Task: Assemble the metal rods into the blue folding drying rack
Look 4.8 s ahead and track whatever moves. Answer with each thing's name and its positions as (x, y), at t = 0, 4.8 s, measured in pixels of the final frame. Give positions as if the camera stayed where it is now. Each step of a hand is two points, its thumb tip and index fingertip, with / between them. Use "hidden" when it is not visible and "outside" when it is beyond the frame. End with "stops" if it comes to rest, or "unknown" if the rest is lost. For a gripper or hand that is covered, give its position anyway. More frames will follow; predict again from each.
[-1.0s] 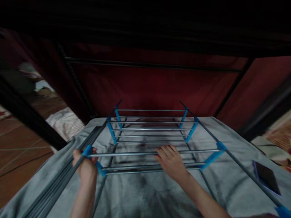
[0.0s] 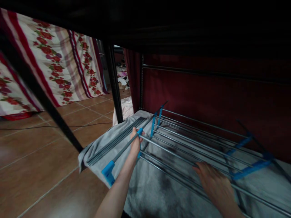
right hand: (192, 168)/(194, 167) (205, 175)/(208, 169)

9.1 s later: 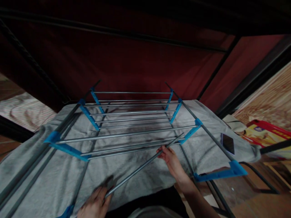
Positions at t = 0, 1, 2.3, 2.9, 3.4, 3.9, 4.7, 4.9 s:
metal drying rack with blue brackets: (135, 126) (135, 126) (135, 126) (128, 127) (127, 127) (123, 126) (130, 127) (131, 127)
gray metal rod: (141, 168) (137, 162) (126, 159) (123, 150) (122, 148) (122, 146) (128, 149) (129, 149)
left hand: (109, 193)/(110, 190) (117, 180)/(116, 174) (115, 167)/(122, 160) (56, 158)/(70, 155) (61, 148)/(74, 151) (53, 149)/(72, 154) (57, 152)/(77, 153) (61, 151)/(78, 153)
right hand: (164, 147)/(161, 150) (169, 143)/(167, 145) (72, 178)/(70, 178) (74, 165)/(76, 164) (74, 161)/(76, 160) (79, 155)/(80, 157) (82, 156)/(84, 159) (82, 156)/(85, 159)

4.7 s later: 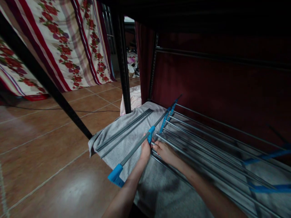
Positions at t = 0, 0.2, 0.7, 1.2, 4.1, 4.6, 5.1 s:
metal drying rack with blue brackets: (198, 151) (199, 152) (200, 153) (199, 152) (201, 157) stops
gray metal rod: (191, 174) (192, 175) (193, 178) (193, 181) (197, 186) stops
right hand: (154, 146)/(152, 149) (154, 146)/(153, 149) (154, 147)/(152, 145) (154, 149)/(154, 149) (189, 182)/(185, 177) (189, 182)/(184, 176) (187, 180)/(184, 176)

